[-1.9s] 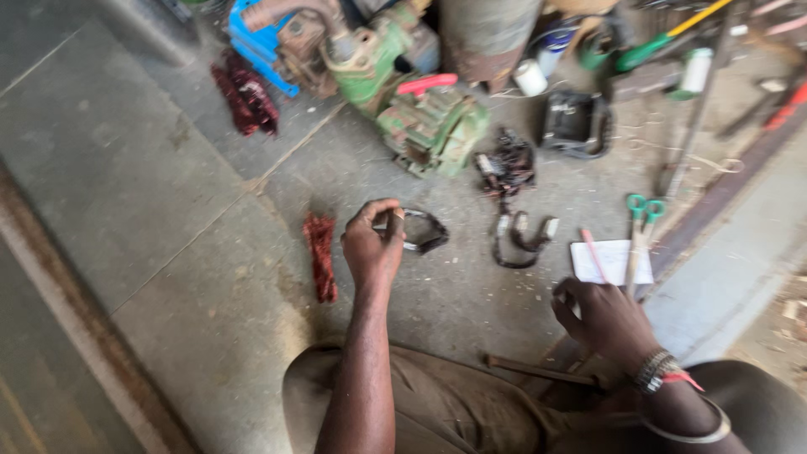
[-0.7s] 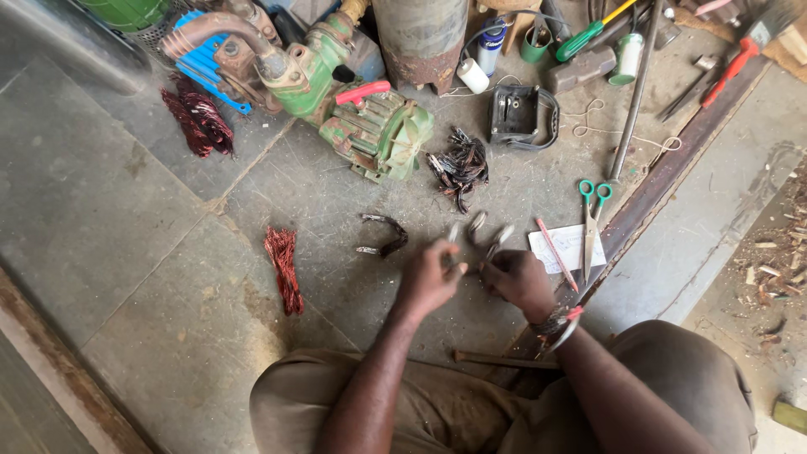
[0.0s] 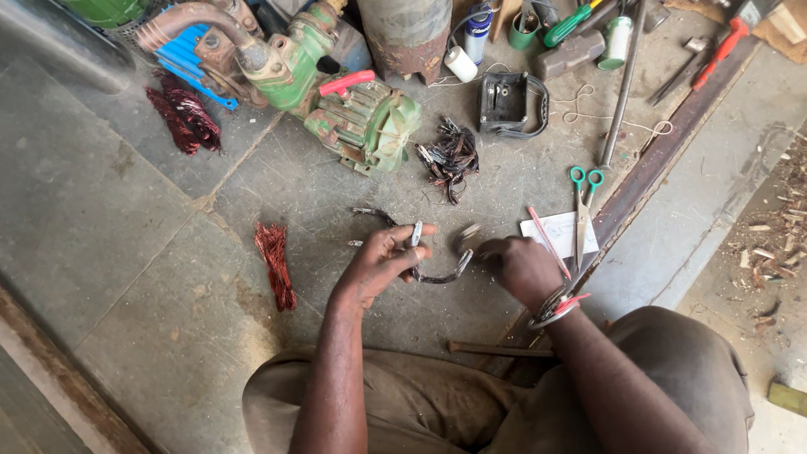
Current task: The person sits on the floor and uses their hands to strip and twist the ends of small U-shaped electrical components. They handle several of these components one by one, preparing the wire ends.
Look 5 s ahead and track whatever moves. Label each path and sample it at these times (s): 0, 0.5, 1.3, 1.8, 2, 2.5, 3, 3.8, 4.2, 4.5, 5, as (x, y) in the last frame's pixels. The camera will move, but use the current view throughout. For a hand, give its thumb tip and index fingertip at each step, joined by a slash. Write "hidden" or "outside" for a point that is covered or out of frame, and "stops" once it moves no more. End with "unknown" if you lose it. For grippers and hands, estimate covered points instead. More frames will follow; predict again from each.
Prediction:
U-shaped dark wire coil bundle: (436, 279) (443, 287) (473, 289) (462, 271) (464, 275) (449, 290) (450, 276) (459, 274) (461, 294) (454, 278) (448, 272)
left hand: (422, 253)/(430, 227) (430, 260)/(441, 234) (463, 280)/(455, 275) (450, 274)/(449, 270) (452, 280)/(454, 274) (436, 265)/(451, 266) (456, 268)/(449, 258) (452, 271)/(451, 273) (455, 287)/(461, 281) (456, 263)/(455, 260) (440, 256)/(447, 251)
right hand: (486, 260)/(476, 254) (518, 235)/(506, 212) (495, 274)/(510, 234) (474, 293)/(472, 289) (471, 299)/(478, 298) (459, 311)/(473, 307) (460, 294)/(464, 288) (467, 268)/(465, 287) (488, 303)/(462, 302) (460, 304)/(474, 304) (457, 297)/(453, 312)

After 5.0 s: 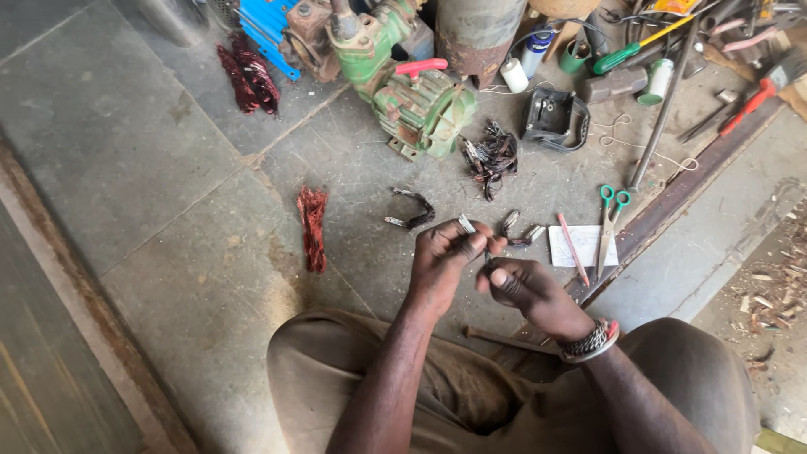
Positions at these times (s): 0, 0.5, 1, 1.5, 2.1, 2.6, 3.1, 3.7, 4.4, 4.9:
U-shaped dark wire coil bundle: (485, 252) (505, 250) (512, 257) (517, 275) (515, 269) (514, 260) (507, 255) (513, 257) (521, 262) (514, 261)
left hand: (483, 235)/(489, 232) (498, 266)/(501, 249) (496, 268)/(510, 275) (511, 280)/(492, 283) (507, 282)/(511, 274) (505, 278)/(506, 270) (498, 272)/(502, 263) (502, 270)/(502, 259) (507, 279)/(506, 267) (498, 268)/(501, 258)
right hand: (491, 277)/(483, 292) (498, 277)/(502, 270) (527, 259)/(512, 236) (531, 270)/(531, 293) (538, 256)/(548, 237) (516, 273)/(511, 261) (515, 275)/(519, 262) (519, 275)/(517, 260) (521, 276)/(518, 265) (523, 269)/(521, 262)

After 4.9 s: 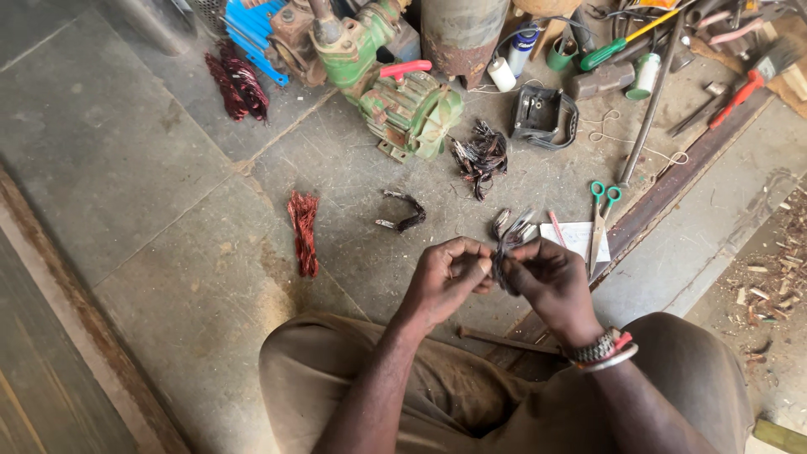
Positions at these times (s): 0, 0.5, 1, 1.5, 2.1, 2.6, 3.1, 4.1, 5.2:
U-shaped dark wire coil bundle: (499, 260) (448, 241) (448, 261) (448, 264) (448, 266) (449, 266) (447, 262) (447, 257) (430, 228)
rusty metal rod with a head: (509, 342) (509, 342) (564, 294) (505, 245) (477, 239) (482, 235) (474, 243) (473, 237) (514, 310)
left hand: (484, 267)/(487, 258) (440, 262)/(448, 257) (435, 268)/(430, 267) (438, 274)/(424, 275) (437, 274)/(431, 277) (442, 274)/(433, 277) (444, 273)/(431, 278) (448, 271)/(436, 278) (438, 242)/(438, 241)
right hand: (509, 267)/(506, 260) (515, 311)/(509, 302) (562, 301)/(559, 289) (492, 250)/(488, 243) (462, 246)/(445, 248) (464, 241)/(456, 246) (469, 250)/(469, 250) (452, 243)/(445, 240) (515, 310)/(517, 305)

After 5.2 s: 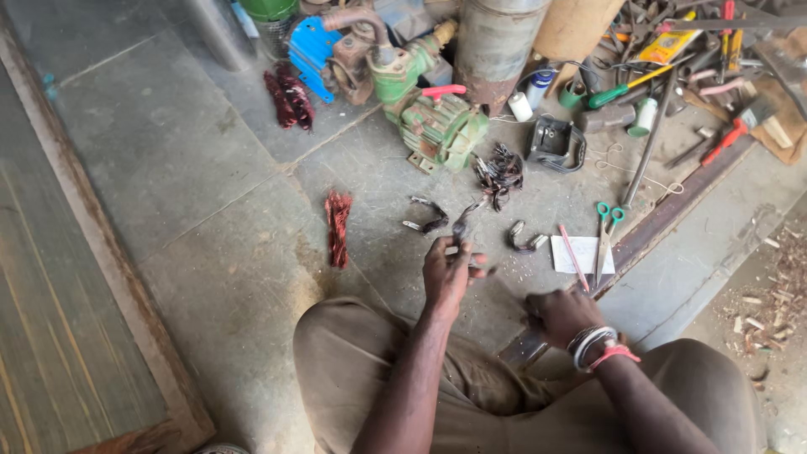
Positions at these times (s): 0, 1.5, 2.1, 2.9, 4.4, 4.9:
U-shaped dark wire coil bundle: (459, 231) (553, 283) (559, 284) (532, 281) stops
rusty metal rod with a head: (532, 311) (511, 243) stops
left hand: (466, 243)/(465, 243) (543, 262)/(527, 296) (545, 269)/(536, 300) (531, 253)/(539, 266) (532, 252)/(536, 263) (533, 248)/(538, 257)
right hand: (531, 316)/(532, 311) (570, 278)/(562, 297) (577, 286)/(563, 303) (556, 283)/(546, 280) (575, 272)/(549, 275) (570, 273)/(547, 279)

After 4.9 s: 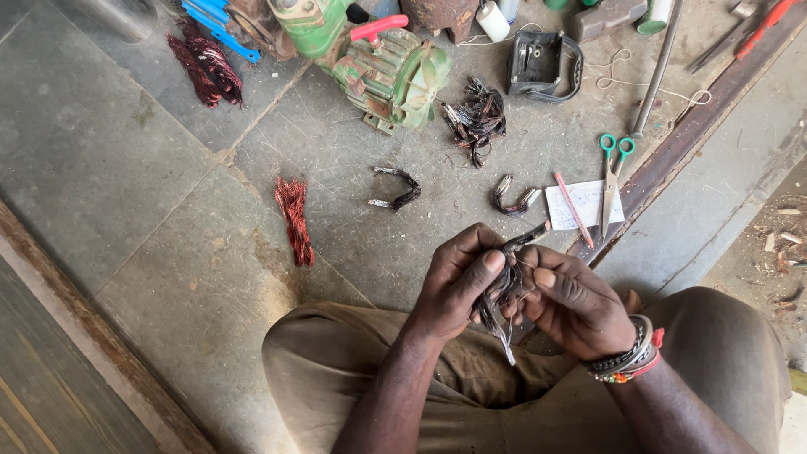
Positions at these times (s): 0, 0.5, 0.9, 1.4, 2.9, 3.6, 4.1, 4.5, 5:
U-shaped dark wire coil bundle: (503, 284) (496, 272) (496, 272) (501, 270) (504, 266) (507, 266) (501, 262) (507, 267) (511, 265)
left hand: (496, 257)/(507, 261) (485, 245)/(489, 251) (493, 244)/(495, 250) (493, 247)/(494, 251) (496, 242)/(498, 249) (499, 244)/(498, 249) (488, 242)/(491, 243) (501, 243)/(498, 247) (500, 249)/(499, 252)
right hand: (549, 276)/(524, 280) (545, 270)/(522, 271) (534, 277)/(513, 272) (517, 287)/(512, 273) (522, 276)/(512, 271) (512, 289)/(501, 279) (528, 280)/(515, 273) (523, 268)/(515, 266) (529, 277)/(520, 272)

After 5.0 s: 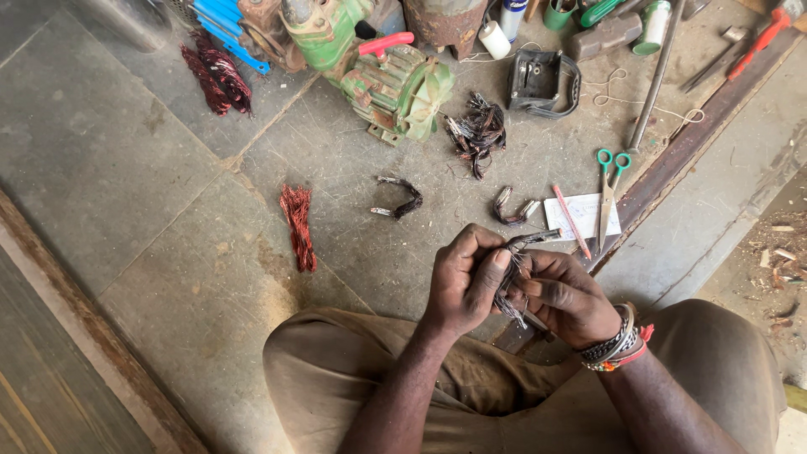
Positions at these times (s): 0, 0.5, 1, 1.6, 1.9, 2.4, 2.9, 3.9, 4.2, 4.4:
left hand: (501, 254)/(501, 258) (499, 249)/(498, 250) (500, 244)/(499, 248) (511, 261)/(504, 269) (514, 280)/(508, 269) (519, 280)/(513, 267) (514, 276)/(512, 264) (513, 274)/(515, 269) stops
right hand: (529, 282)/(521, 278) (529, 282)/(517, 276) (514, 278)/(508, 258) (526, 283)/(513, 265) (538, 279)/(527, 270) (540, 290)/(528, 277) (535, 294)/(526, 285) (528, 291)/(517, 283) (530, 292)/(519, 288) (528, 295)/(516, 292)

